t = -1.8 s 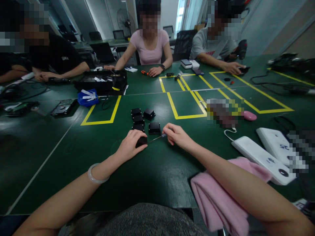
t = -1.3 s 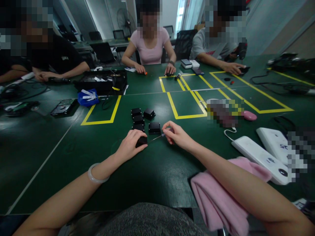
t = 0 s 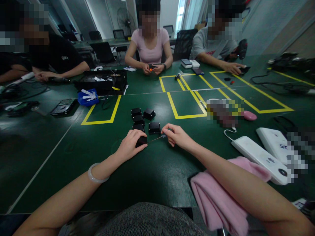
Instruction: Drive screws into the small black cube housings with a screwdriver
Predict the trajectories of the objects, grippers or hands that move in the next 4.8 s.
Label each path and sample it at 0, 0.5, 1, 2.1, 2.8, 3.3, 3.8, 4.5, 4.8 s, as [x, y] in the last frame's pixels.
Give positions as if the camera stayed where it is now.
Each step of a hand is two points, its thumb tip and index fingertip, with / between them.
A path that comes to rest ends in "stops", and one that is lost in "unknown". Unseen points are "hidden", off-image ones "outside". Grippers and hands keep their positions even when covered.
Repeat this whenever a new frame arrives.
right hand: [162, 129]/[163, 132] [160, 132]/[162, 130] [161, 130]/[163, 133] [161, 131]/[164, 132] [160, 132]/[164, 131] [160, 133]/[165, 132] [161, 130]/[164, 133] [160, 134]/[163, 135] [160, 136]/[163, 134]

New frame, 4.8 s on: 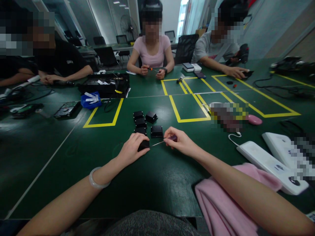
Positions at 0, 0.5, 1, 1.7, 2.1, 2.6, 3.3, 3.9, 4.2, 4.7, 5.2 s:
right hand: [162, 140]/[165, 138] [163, 139]/[165, 137] [163, 139]/[167, 137] [164, 135]/[167, 136] stops

